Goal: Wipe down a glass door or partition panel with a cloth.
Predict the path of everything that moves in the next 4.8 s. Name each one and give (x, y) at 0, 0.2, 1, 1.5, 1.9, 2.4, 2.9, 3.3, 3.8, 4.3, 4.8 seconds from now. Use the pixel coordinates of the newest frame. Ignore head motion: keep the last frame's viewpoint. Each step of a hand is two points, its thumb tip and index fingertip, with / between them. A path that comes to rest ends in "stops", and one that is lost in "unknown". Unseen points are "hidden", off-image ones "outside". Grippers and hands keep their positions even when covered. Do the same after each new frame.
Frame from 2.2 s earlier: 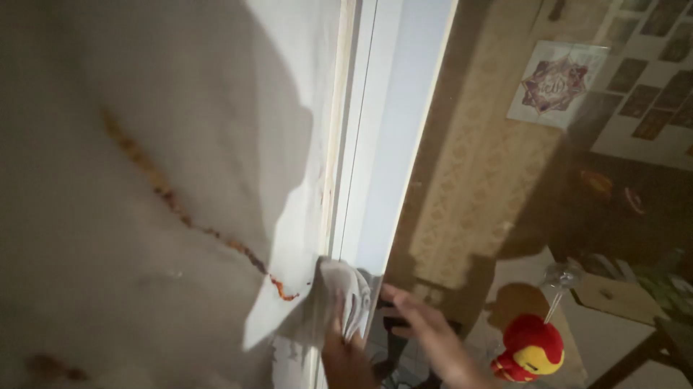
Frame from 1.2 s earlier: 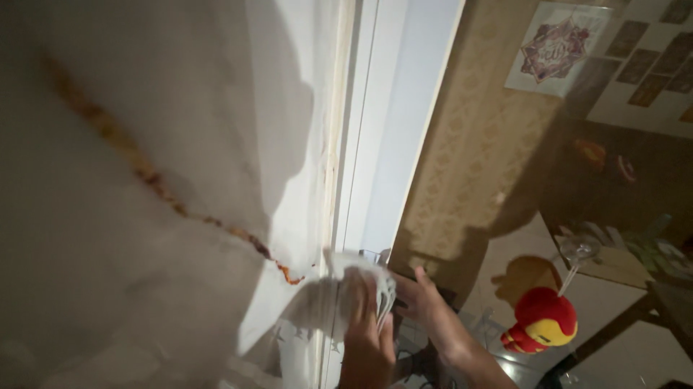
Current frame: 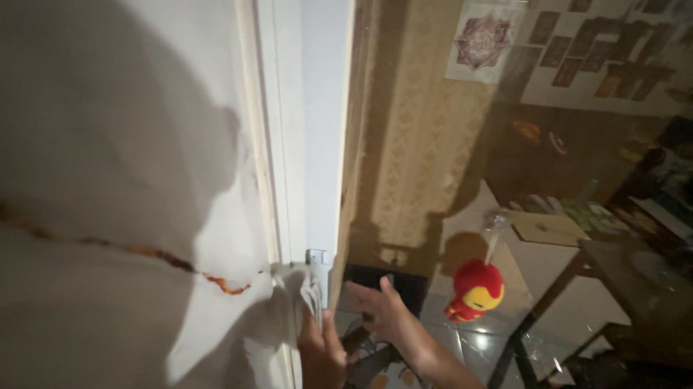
white folded cleaning cloth: (311, 294) (305, 285) (550, 285) outside outside outside outside outside outside outside outside
left hand: (326, 313)/(322, 297) (320, 308)/(320, 293) (539, 209)/(533, 191) outside outside outside outside outside outside outside outside
right hand: (388, 280)/(352, 290) (401, 282)/(365, 293) (630, 274)/(576, 257) outside outside outside outside outside outside outside outside

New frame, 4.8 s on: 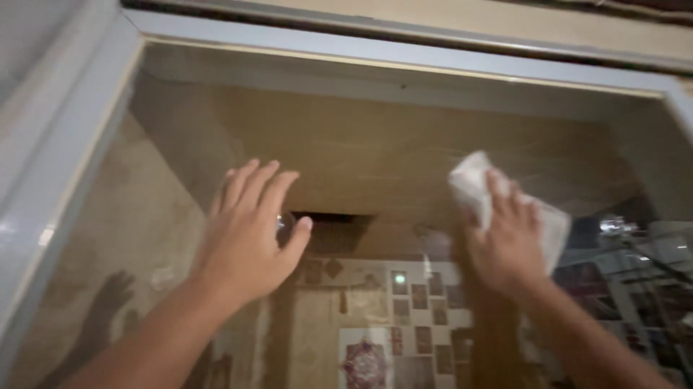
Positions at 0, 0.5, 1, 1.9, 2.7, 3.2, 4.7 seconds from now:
white folded cleaning cloth: (507, 216) (383, 212) (517, 176) (510, 184) (488, 183) (383, 227) (380, 254)
left hand: (305, 220)/(288, 171) (282, 242)/(261, 188) (267, 232)/(245, 180) (240, 227)/(254, 188) (249, 223)/(256, 202) (244, 219)/(253, 198) (268, 230)/(258, 202)
right hand: (467, 215)/(494, 173) (333, 231)/(333, 171) (474, 187)/(500, 151) (461, 193)/(487, 147) (456, 194)/(469, 152) (345, 259)/(334, 196) (342, 290)/(329, 216)

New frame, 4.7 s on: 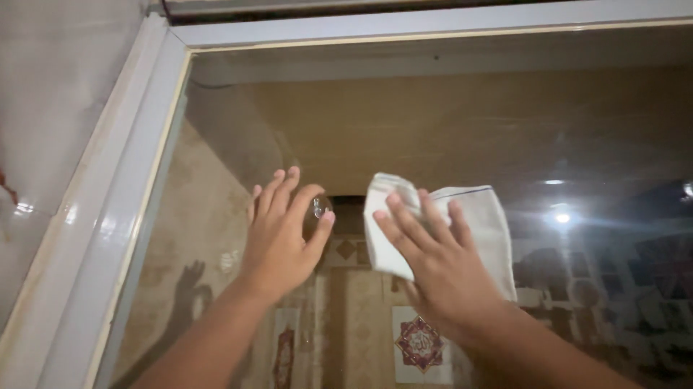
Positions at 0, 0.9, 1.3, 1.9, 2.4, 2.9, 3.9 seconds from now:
white folded cleaning cloth: (439, 236) (561, 228) (580, 226) (640, 291) outside outside outside
left hand: (328, 216)/(317, 191) (396, 211)/(388, 193) (405, 212)/(399, 191) (395, 219)/(370, 192) (543, 255)/(520, 215) (552, 263)/(528, 212) (557, 261)/(532, 208)
right hand: (401, 272)/(385, 201) (514, 245)/(517, 198) (532, 232)/(560, 185) (571, 287)/(619, 249) outside outside outside

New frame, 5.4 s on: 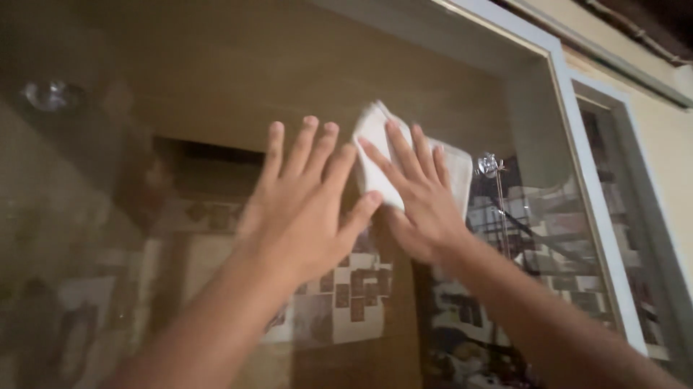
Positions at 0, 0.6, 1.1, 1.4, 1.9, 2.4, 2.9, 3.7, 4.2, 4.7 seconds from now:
white folded cleaning cloth: (414, 168) (426, 61) (506, 105) (539, 143) (551, 216) (590, 233) (269, 273) (346, 199) (469, 227) (336, 202)
left hand: (379, 196)/(352, 136) (341, 183)/(318, 138) (338, 192)/(311, 139) (335, 190)/(308, 136) (343, 192)/(314, 138) (320, 198)/(305, 143) (169, 204)/(172, 151) (176, 220)/(175, 156) (196, 223)/(188, 157) (212, 221)/(198, 151)
right hand: (387, 198)/(364, 143) (392, 81)/(387, 36) (478, 118)/(483, 84) (509, 150)/(520, 118) (515, 215)/(530, 177) (583, 227)/(570, 223) (247, 339)/(213, 239) (297, 228)/(307, 171) (434, 205)/(456, 187) (303, 225)/(306, 157)

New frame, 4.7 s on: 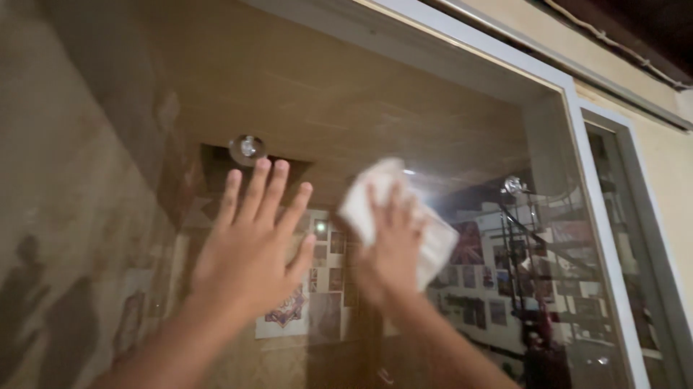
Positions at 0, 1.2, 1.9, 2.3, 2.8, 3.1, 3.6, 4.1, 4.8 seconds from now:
white folded cleaning cloth: (397, 221) (493, 242) (440, 245) (273, 293) outside outside outside (435, 321) outside
left hand: (311, 237)/(302, 179) (297, 239)/(287, 179) (235, 277)/(248, 211) outside outside outside outside/(106, 357) outside/(394, 300) outside/(550, 336)
right hand: (366, 240)/(374, 182) (459, 228)/(478, 203) (397, 238)/(426, 191) (215, 320)/(229, 235) outside outside outside (390, 372)/(389, 288) outside/(570, 358)

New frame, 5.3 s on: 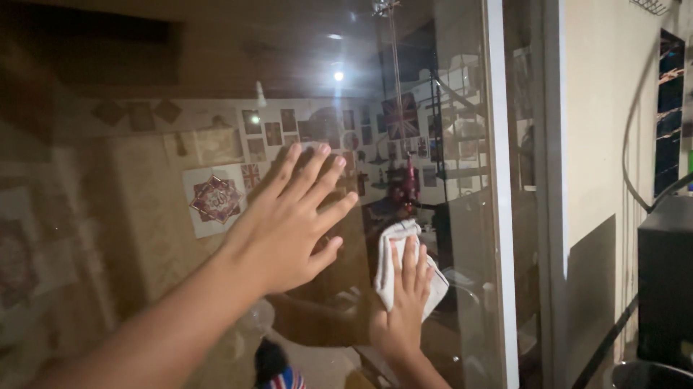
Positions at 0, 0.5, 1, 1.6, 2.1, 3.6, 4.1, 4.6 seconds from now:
white folded cleaning cloth: (409, 272) (440, 255) (461, 227) (402, 280) (453, 143) (437, 107) (434, 223) (448, 122)
left hand: (341, 241)/(356, 189) (299, 259)/(319, 205) (299, 255)/(314, 204) (301, 253)/(316, 204) (306, 251)/(319, 204) (313, 253)/(325, 206) stops
right hand: (381, 288)/(395, 243) (412, 256)/(430, 228) (436, 217)/(461, 191) (371, 315)/(382, 258) (428, 152)/(434, 113) (413, 105)/(423, 69) (407, 230)/(422, 193) (424, 121)/(440, 87)

